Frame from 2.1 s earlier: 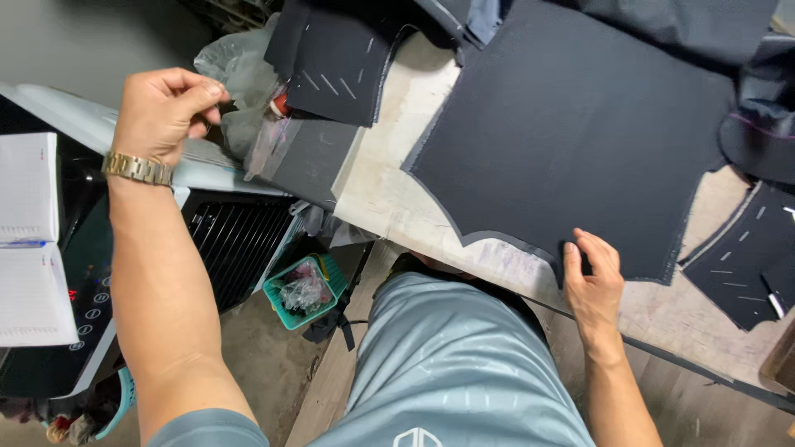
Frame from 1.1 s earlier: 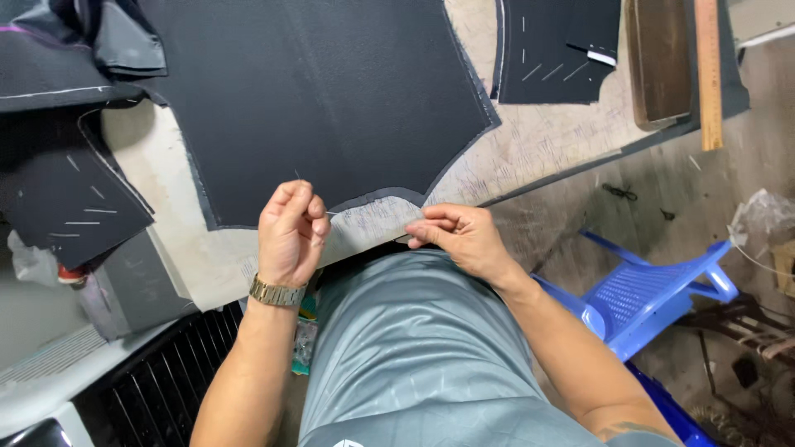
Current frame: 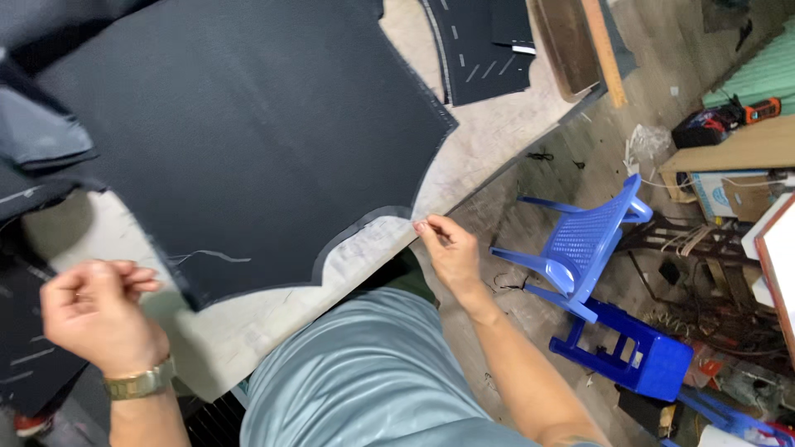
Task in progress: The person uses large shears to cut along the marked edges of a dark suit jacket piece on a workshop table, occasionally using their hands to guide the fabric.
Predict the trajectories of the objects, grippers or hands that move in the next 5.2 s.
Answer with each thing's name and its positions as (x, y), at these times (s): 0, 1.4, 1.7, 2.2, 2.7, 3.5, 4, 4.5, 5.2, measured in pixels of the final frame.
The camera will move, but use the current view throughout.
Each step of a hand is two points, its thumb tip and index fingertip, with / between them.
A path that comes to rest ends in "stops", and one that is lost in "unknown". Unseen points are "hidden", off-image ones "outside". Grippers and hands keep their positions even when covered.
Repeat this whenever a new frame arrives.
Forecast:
sewing needle with white thread: (99, 264) (278, 237) (294, 230) (288, 217) (308, 218) (337, 219) (342, 221) stops
left hand: (104, 265)/(98, 271) (277, 241)/(278, 247) (293, 241)/(292, 243) (291, 225)/(291, 229) (243, 238)/(245, 237) (329, 225)/(333, 225) (332, 225)/(337, 226) stops
right hand: (418, 227)/(417, 223) (449, 128)/(454, 123) (414, 176)/(412, 171) (400, 167)/(400, 157) (400, 169)/(401, 160) (356, 222)/(354, 229) (351, 219)/(350, 229) (352, 218)/(349, 230) (362, 234)/(366, 241)

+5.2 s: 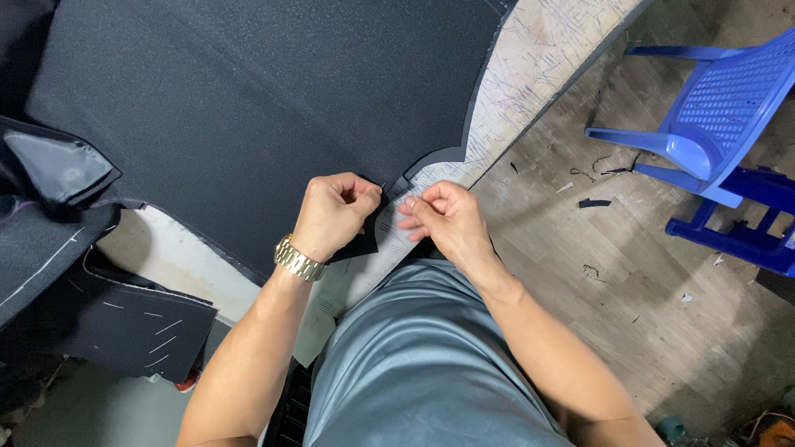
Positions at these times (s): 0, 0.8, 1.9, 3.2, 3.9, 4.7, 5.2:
sewing needle with white thread: (384, 191) (382, 188) (393, 177) (202, 166) (380, 189) stops
left hand: (371, 195)/(378, 192) (371, 192)/(378, 190) (385, 181)/(388, 178) (196, 163)/(203, 162) (369, 197)/(375, 200) (369, 193)/(375, 194) (363, 201)/(367, 198)
right hand: (409, 199)/(415, 204) (395, 177)/(411, 166) (398, 178)/(414, 163) (403, 177)/(420, 159) (391, 186)/(408, 161) (395, 181)/(414, 160) (396, 177)/(411, 158)

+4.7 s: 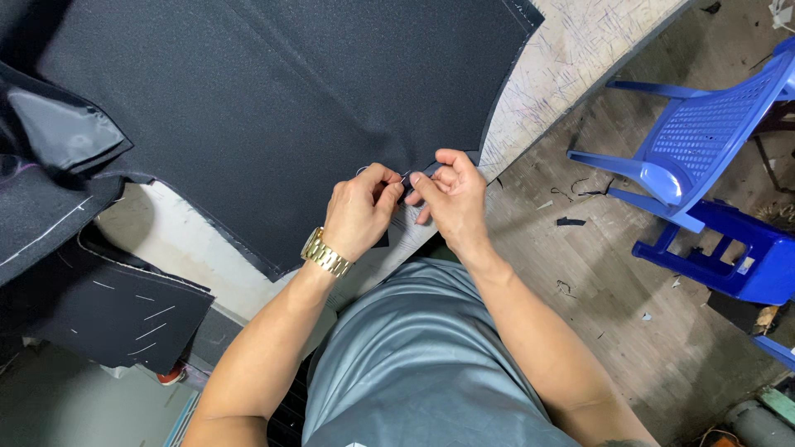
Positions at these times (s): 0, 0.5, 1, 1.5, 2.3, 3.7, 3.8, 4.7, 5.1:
sewing needle with white thread: (405, 179) (399, 184) (416, 163) (337, 135) (335, 149) (399, 184) (402, 183) (346, 130) (255, 124)
left hand: (393, 184)/(398, 187) (383, 193)/(387, 191) (409, 165)/(413, 158) (345, 117)/(352, 119) (326, 150)/(332, 143) (387, 193)/(388, 193) (391, 191)/(390, 193) (350, 114)/(359, 115) (256, 111)/(263, 111)

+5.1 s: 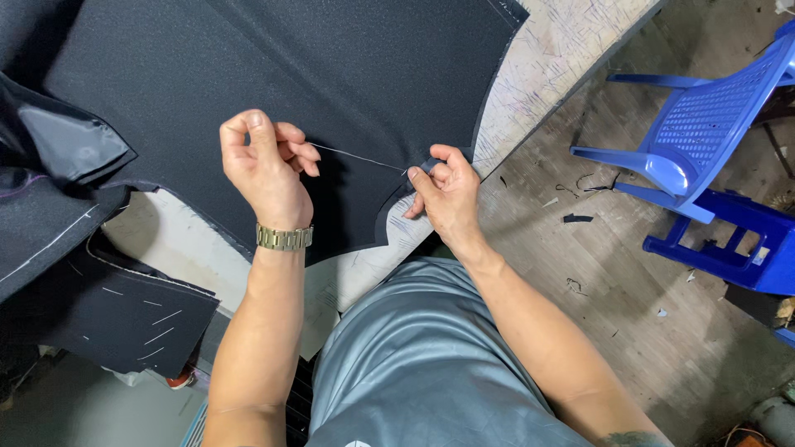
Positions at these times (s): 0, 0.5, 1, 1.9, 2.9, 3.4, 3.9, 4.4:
sewing needle with white thread: (252, 128) (399, 181) (401, 178) (411, 168) (263, 127) (399, 180) stops
left hand: (252, 116)/(259, 116) (387, 191)/(389, 194) (389, 185)/(393, 187) (400, 179)/(393, 177) (266, 117)/(273, 119) (388, 190)/(390, 190) (392, 185)/(396, 183) (388, 189)/(387, 192)

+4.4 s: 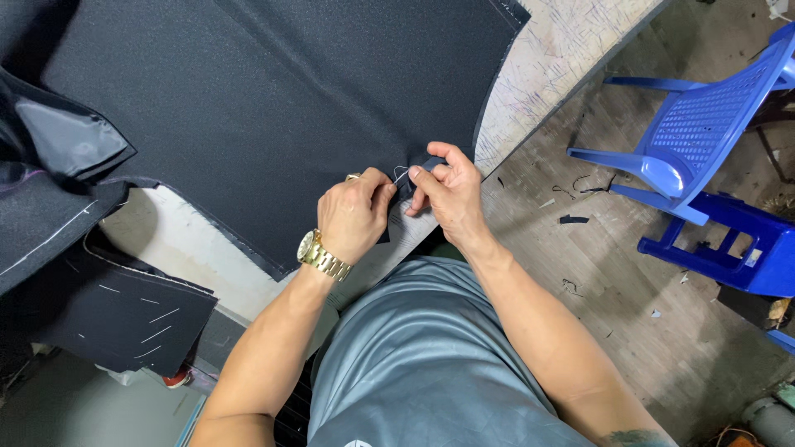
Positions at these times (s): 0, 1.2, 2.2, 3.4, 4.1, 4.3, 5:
large metal tailor's shears: hidden hidden hidden outside hidden outside (467, 175)
sewing needle with white thread: (400, 178) (360, 119) (334, 177) (382, 225) (386, 263) (396, 264) (405, 262)
left hand: (388, 187)/(387, 190) (365, 108)/(372, 111) (338, 173)/(341, 179) (383, 218)/(387, 215) (390, 258)/(394, 253) (396, 260)/(396, 253) (406, 260)/(408, 254)
right hand: (411, 171)/(426, 149) (411, 171)/(430, 148) (469, 103)/(474, 92) outside unknown

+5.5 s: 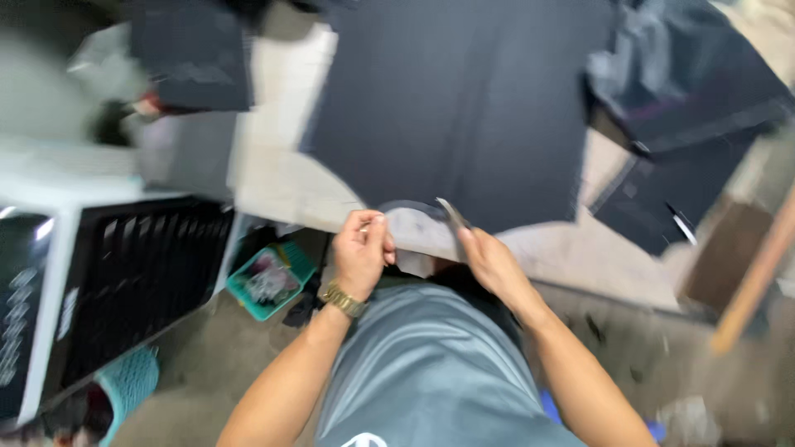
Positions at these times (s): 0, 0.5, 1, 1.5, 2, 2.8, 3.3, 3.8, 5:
large metal tailor's shears: (476, 241) (460, 258) (446, 251) (443, 258) (450, 259) outside outside outside outside
sewing needle with white thread: (373, 221) (92, 219) hidden hidden hidden hidden hidden hidden hidden
left hand: (380, 218)/(385, 218) (96, 197)/(103, 200) (138, 158)/(146, 157) (122, 161)/(127, 155) (135, 145)/(144, 145) (326, 143)/(326, 129) (364, 170)/(365, 153) (353, 170)/(350, 151) (356, 119)/(351, 97)
right hand: (462, 230)/(466, 251) (471, 224)/(477, 252) (496, 218)/(480, 240) (501, 221)/(482, 240) (497, 218)/(480, 236) outside outside outside (522, 164)/(542, 154)

